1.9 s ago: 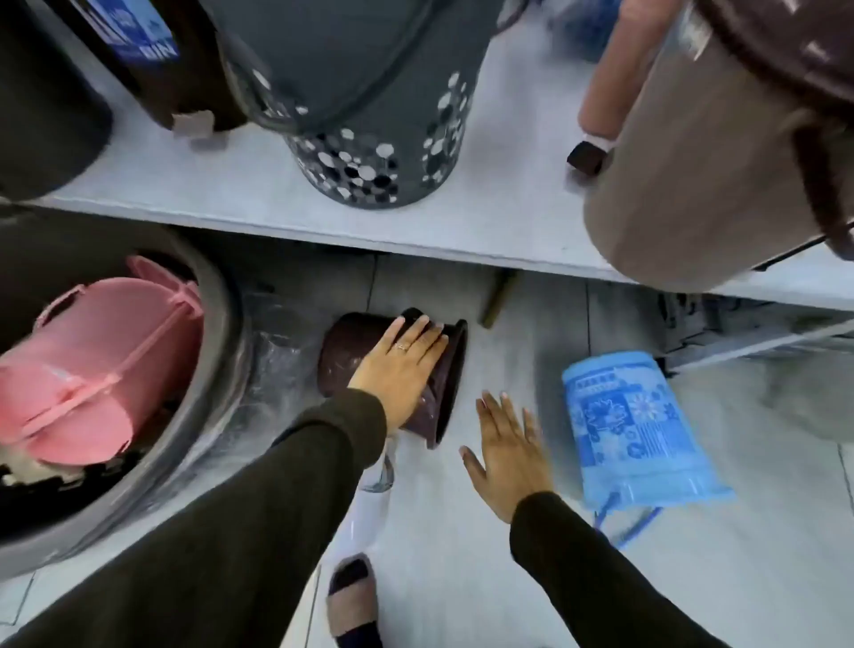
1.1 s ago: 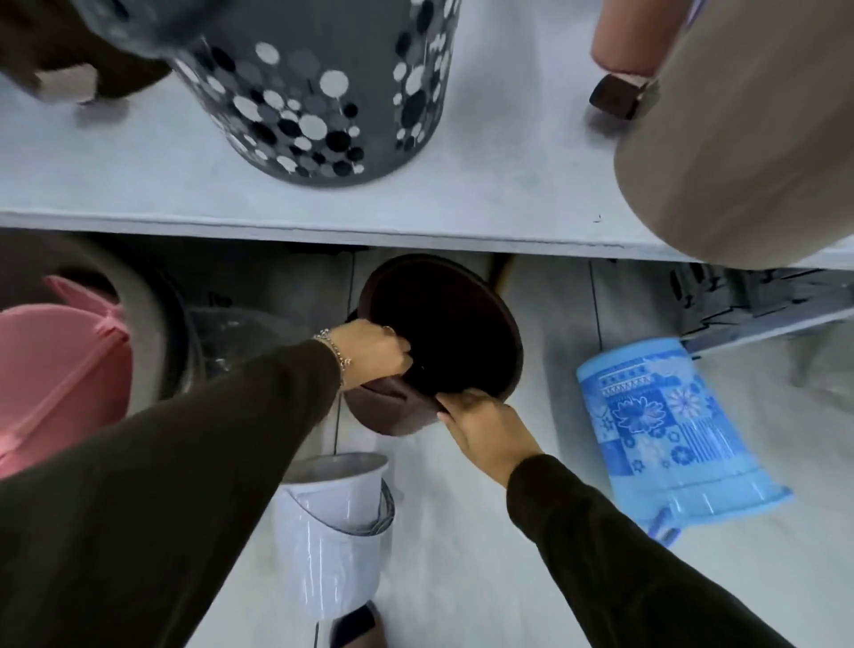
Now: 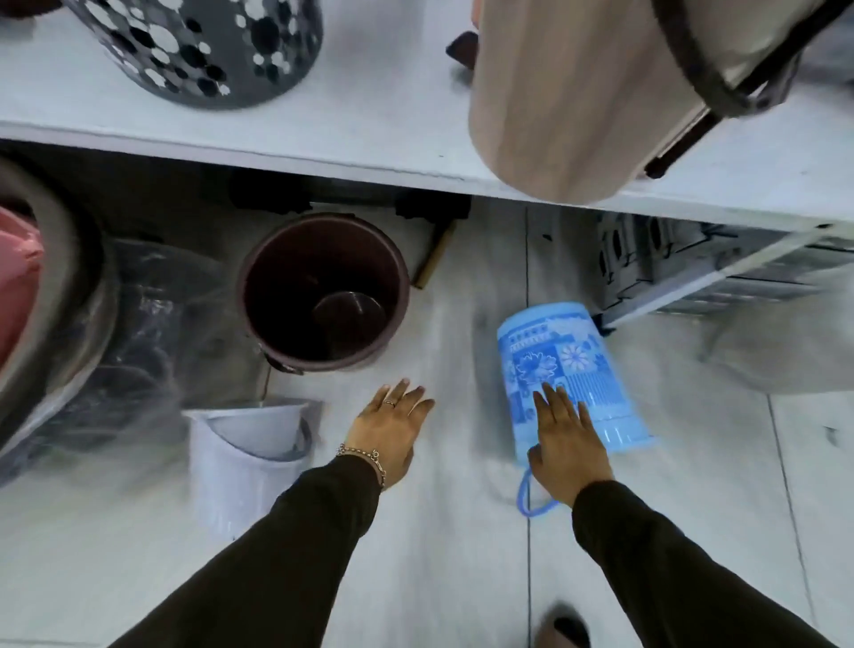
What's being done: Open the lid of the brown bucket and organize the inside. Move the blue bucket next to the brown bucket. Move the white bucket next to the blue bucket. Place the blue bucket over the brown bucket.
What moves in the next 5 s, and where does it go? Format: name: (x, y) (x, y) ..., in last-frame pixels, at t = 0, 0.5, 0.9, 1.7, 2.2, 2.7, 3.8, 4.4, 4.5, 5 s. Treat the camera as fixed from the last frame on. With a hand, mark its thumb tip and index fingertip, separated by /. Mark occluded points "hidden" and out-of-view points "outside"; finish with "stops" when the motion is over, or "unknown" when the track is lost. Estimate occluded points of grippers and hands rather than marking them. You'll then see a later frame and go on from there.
blue patterned bucket: (564, 381) (574, 381) (599, 369) (611, 368) (611, 368) (611, 368) (611, 368) (602, 366) (605, 379) (582, 391)
small white bucket: (248, 465) (248, 465) (248, 465) (248, 465) (248, 465) (245, 483) (457, 522) (443, 514) stops
left hand: (419, 437)/(439, 393) (567, 456)/(547, 428) (562, 358)/(548, 351) (521, 400)/(497, 360) (254, 447)/(243, 409) (226, 442)/(227, 429) (476, 578)/(466, 533) (584, 421)/(545, 371) (585, 432)/(546, 381) (530, 493)/(492, 454)
right hand: (545, 444)/(551, 389) (662, 435)/(666, 427) (699, 363)/(713, 325) (638, 415)/(661, 368) (352, 449)/(366, 401) (262, 454)/(264, 420) (549, 589)/(543, 533) (685, 438)/(685, 435) (693, 450)/(690, 446) (719, 470)/(733, 436)

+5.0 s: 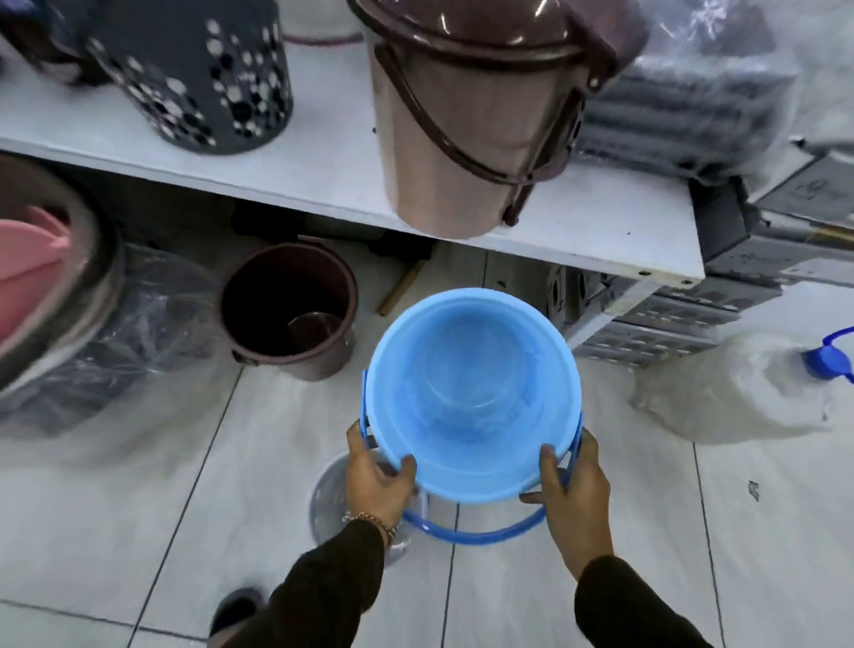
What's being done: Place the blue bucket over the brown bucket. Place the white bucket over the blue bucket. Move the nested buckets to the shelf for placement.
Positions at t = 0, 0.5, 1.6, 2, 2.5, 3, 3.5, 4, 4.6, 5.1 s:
dark brown bucket: (290, 310) (290, 310) (290, 310) (290, 310) (290, 310) (290, 310) hidden hidden (267, 385) (193, 324)
blue patterned bucket: (472, 394) (271, 314) (253, 373) (247, 380) (247, 380) (247, 380) (247, 380) (247, 380) (249, 383) (103, 345)
small white bucket: (358, 505) (358, 505) (358, 505) (356, 510) (385, 506) (369, 367) (223, 358) (259, 372) (262, 384) (133, 340)
left hand: (401, 458)/(372, 421) (178, 388)/(131, 356) (190, 423)/(159, 397) (213, 459)/(218, 433) (356, 569)/(347, 570) (316, 437)/(305, 415) (165, 418)/(153, 399) (214, 414)/(161, 417) (197, 428)/(176, 410) outside
right hand: (540, 446)/(552, 421) (318, 346)/(337, 310) (300, 410)/(328, 403) (359, 472)/(386, 455) (425, 542)/(430, 537) (416, 409)/(418, 394) (265, 385)/(283, 366) (280, 393)/(316, 371) (284, 414)/(313, 411) (163, 411)/(226, 399)

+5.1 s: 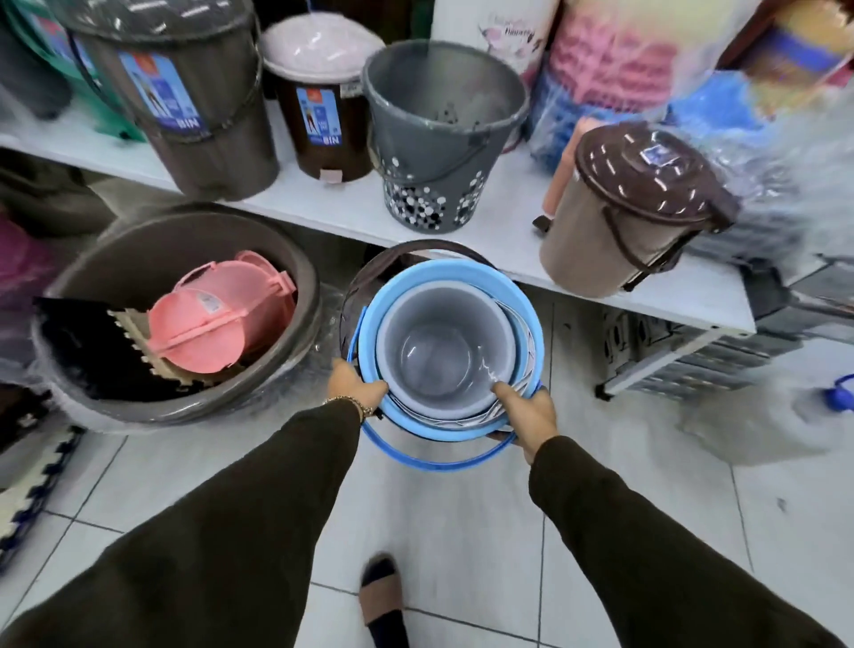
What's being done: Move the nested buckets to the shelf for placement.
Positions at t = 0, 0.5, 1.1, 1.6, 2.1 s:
dark brown bucket: (438, 343) (546, 118) outside (449, 68) (448, 77)
blue patterned bucket: (450, 351) (571, 143) outside (458, 39) (454, 41)
small white bucket: (446, 350) (609, 86) outside (453, 8) outside
left hand: (382, 388)/(357, 370) (383, 208)/(319, 158) outside (394, 53)/(357, 67) (399, 25)/(355, 23)
right hand: (493, 387)/(507, 385) (686, 231)/(694, 219) outside (502, 50)/(516, 83) (534, 11)/(583, 37)

